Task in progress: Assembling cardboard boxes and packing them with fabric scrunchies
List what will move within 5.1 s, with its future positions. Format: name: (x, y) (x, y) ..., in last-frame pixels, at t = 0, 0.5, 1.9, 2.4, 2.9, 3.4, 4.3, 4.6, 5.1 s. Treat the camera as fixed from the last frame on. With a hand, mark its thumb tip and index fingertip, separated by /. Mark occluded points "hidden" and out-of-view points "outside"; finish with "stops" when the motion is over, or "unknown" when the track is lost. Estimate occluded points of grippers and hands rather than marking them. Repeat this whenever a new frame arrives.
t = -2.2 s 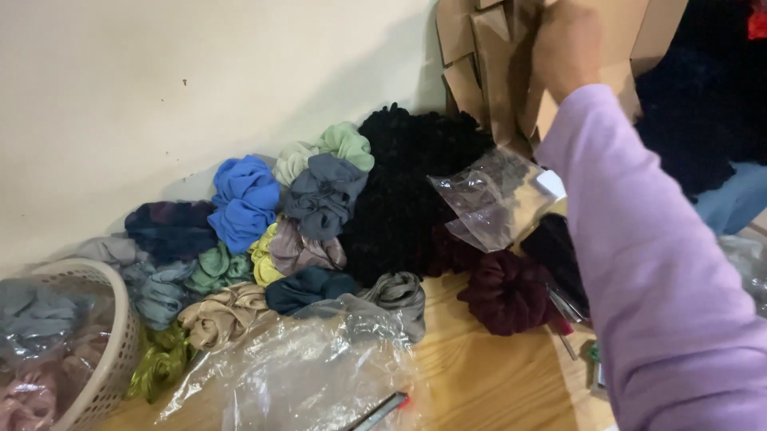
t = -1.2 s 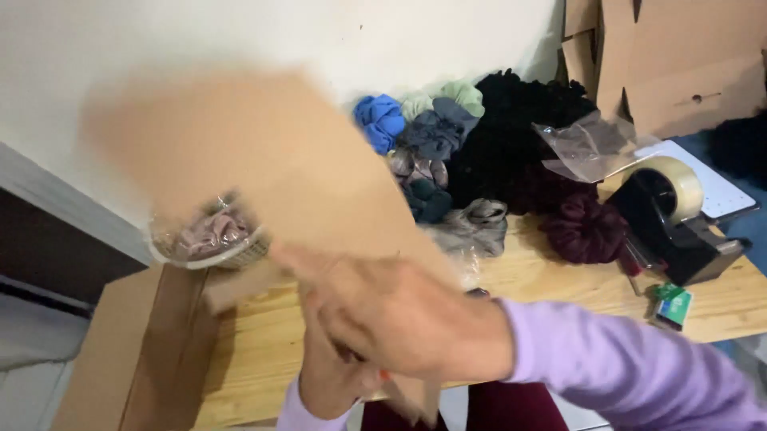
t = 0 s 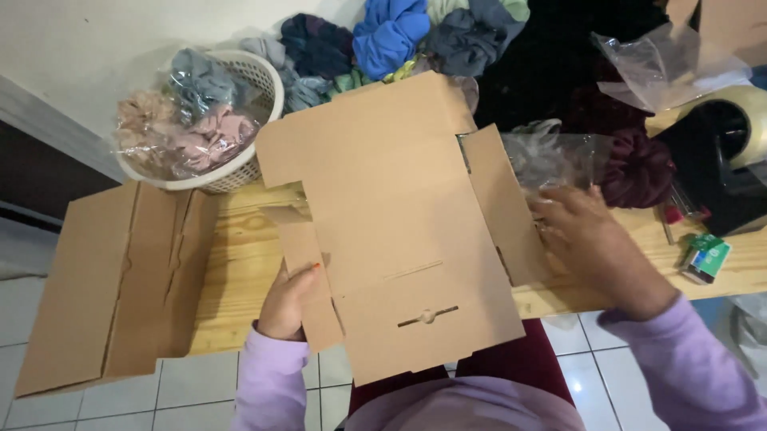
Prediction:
brown cardboard mailer box: (395, 227) (389, 233) (426, 77) (396, 168) (360, 192) (359, 163) (364, 201) (383, 195) (382, 201)
clear plastic bags: (557, 186) (508, 185) stops
metal stapler with red tip: (489, 231) (553, 213) stops
left hand: (317, 275)/(323, 257) (312, 282)/(319, 271) (349, 217)/(341, 199) (304, 233)/(298, 215) (281, 233)/(254, 211) (346, 327)/(317, 248) (293, 285)/(306, 287) (334, 284)/(340, 283) (327, 288)/(331, 291)
right hand: (535, 245)/(529, 204) (463, 361)/(438, 313) (641, 151)/(619, 156) (578, 190)/(553, 171) (438, 260)/(437, 260) (391, 230)/(404, 226) (409, 293)/(400, 298) (414, 301)/(399, 279) (546, 226)/(510, 210)

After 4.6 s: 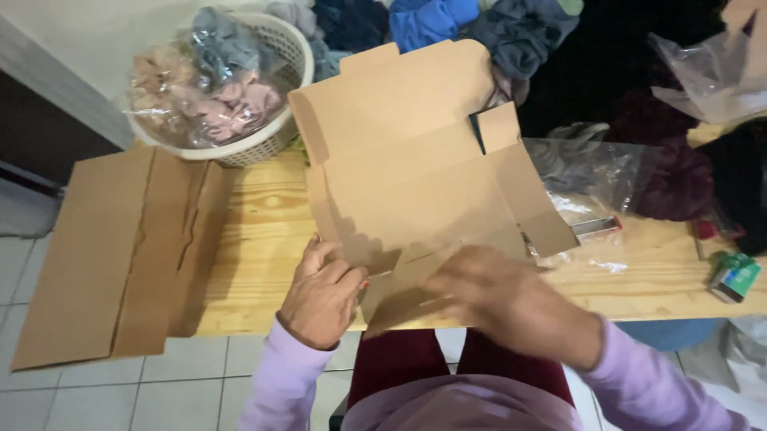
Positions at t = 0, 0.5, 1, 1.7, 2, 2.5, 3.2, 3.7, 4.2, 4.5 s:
brown cardboard mailer box: (419, 192) (414, 197) (420, 204) (419, 185) (415, 172) (408, 160) (410, 153) (407, 177) (392, 183) (374, 190)
left hand: (356, 279)/(363, 278) (351, 283)/(355, 287) (350, 293)/(361, 294) (367, 244)/(361, 253) (362, 253)/(358, 240) (362, 272)/(347, 263) (370, 243)/(364, 217) (380, 274)/(354, 277) (380, 275)/(360, 268) (378, 261)/(368, 268)
right hand: (447, 307)/(434, 283) (581, 240)/(544, 219) (560, 234)/(540, 211) (503, 224)/(499, 215) (506, 232)/(490, 219) (497, 247)/(486, 221) (475, 241)/(478, 205) (475, 257)/(477, 253) (293, 72)/(287, 55) (207, 65)/(219, 13)

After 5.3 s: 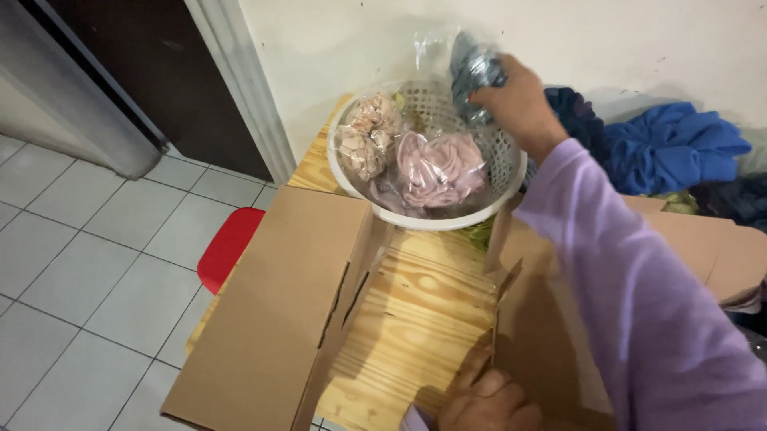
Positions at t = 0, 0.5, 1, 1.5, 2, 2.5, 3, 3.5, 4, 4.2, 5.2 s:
brown cardboard mailer box: (557, 323) (612, 334) (619, 309) (611, 317) (562, 324) (642, 302) (562, 325) (612, 338) (615, 339) (619, 342) (613, 353)
bagged blue-grey scrunchie: (477, 78) (646, 93) (562, 361) (574, 404) (570, 389) (526, 365) (559, 387) (607, 409) outside outside outside
bagged beige scrunchie: (368, 134) (368, 134) (368, 134) (368, 134) (368, 134) (383, 150) (398, 75) (664, 271) (685, 415) (658, 404) (659, 417)
left hand: (533, 399)/(522, 423) outside/(530, 420) outside/(528, 427) outside/(560, 374) outside/(566, 391) outside/(558, 389) outside/(560, 391) outside/(568, 396) outside/(566, 395) outside/(602, 413) outside/(541, 331)
right hand: (474, 99)/(481, 65) (661, 134)/(641, 122) (604, 367)/(551, 333) outside/(553, 342) (421, 155)/(413, 103) (396, 140)/(383, 120) (397, 97)/(424, 68) (694, 314)/(716, 288) (707, 421)/(712, 410) (686, 404)/(665, 359) outside/(724, 344)

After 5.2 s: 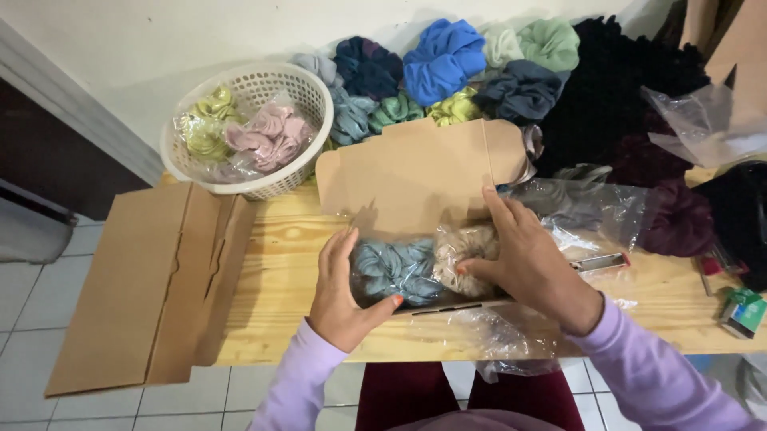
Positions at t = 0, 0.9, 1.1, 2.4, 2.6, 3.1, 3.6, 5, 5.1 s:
brown cardboard mailer box: (425, 227) (411, 237) (409, 238) (410, 240) (412, 247) (414, 252) (413, 253) (410, 274) (408, 276)
bagged blue-grey scrunchie: (395, 269) (395, 269) (395, 269) (349, 285) (349, 280) (374, 276) stops
bagged beige scrunchie: (464, 259) (448, 273) (439, 275) (460, 278) (460, 278) (465, 282) (472, 284) hidden hidden
left hand: (398, 303)/(353, 229) (382, 286)/(357, 240) (379, 286)/(356, 241) (427, 309)/(442, 269) (429, 303)/(439, 269) (425, 291)/(457, 242) (440, 290)/(471, 250) (447, 323)/(443, 293) (421, 351)/(426, 308)
right hand: (458, 274)/(485, 188) (444, 274)/(436, 242) (436, 286)/(424, 265) (494, 189)/(497, 175) (494, 213)/(503, 163) (505, 249)/(527, 183) (503, 247)/(517, 169) (510, 262)/(505, 239) (512, 259)/(505, 238)

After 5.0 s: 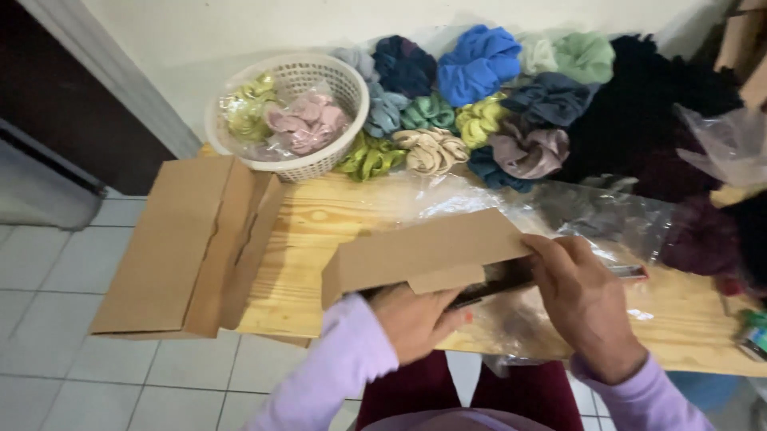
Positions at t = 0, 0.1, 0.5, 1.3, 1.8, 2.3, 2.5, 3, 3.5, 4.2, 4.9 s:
brown cardboard mailer box: (431, 263) (430, 265) (423, 269) (454, 249) (461, 248) (465, 250) (466, 240) (456, 241) stops
left hand: (465, 311)/(462, 283) (439, 334)/(446, 295) (359, 327)/(335, 306) (365, 256)/(360, 237) (367, 256)/(359, 237) (367, 257)/(353, 232) (374, 268)/(347, 225) (382, 276)/(361, 227) (382, 273)/(364, 225) (382, 270)/(366, 229) (386, 273)/(382, 228)
right hand: (533, 258)/(530, 236) (534, 255)/(530, 235) (486, 309)/(474, 241) (380, 203)/(368, 206) (380, 192)/(364, 203) (379, 206)/(366, 214) (366, 245)/(357, 237) (446, 279)/(421, 243) (446, 278)/(422, 252) (443, 267)/(424, 245) (442, 312)/(436, 248)

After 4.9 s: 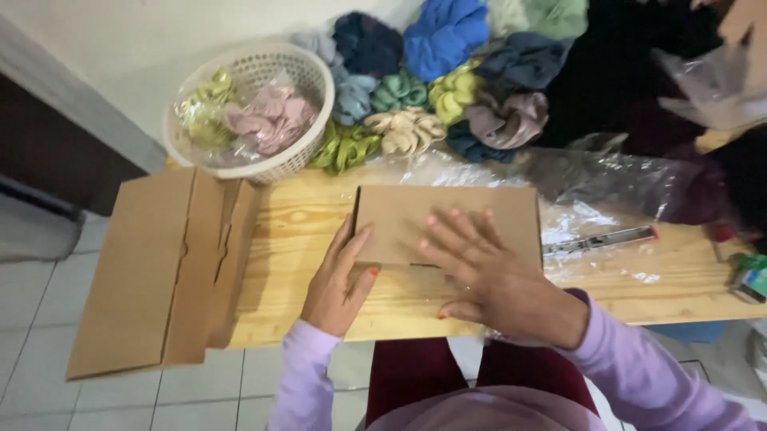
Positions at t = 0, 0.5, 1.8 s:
brown cardboard mailer box: (446, 227) (444, 218) (119, 251)
left hand: (375, 269)/(365, 222) (390, 277)/(347, 221) (155, 361)/outside
right hand: (436, 302)/(422, 238) (497, 238)/(528, 163) (192, 192)/(201, 124)

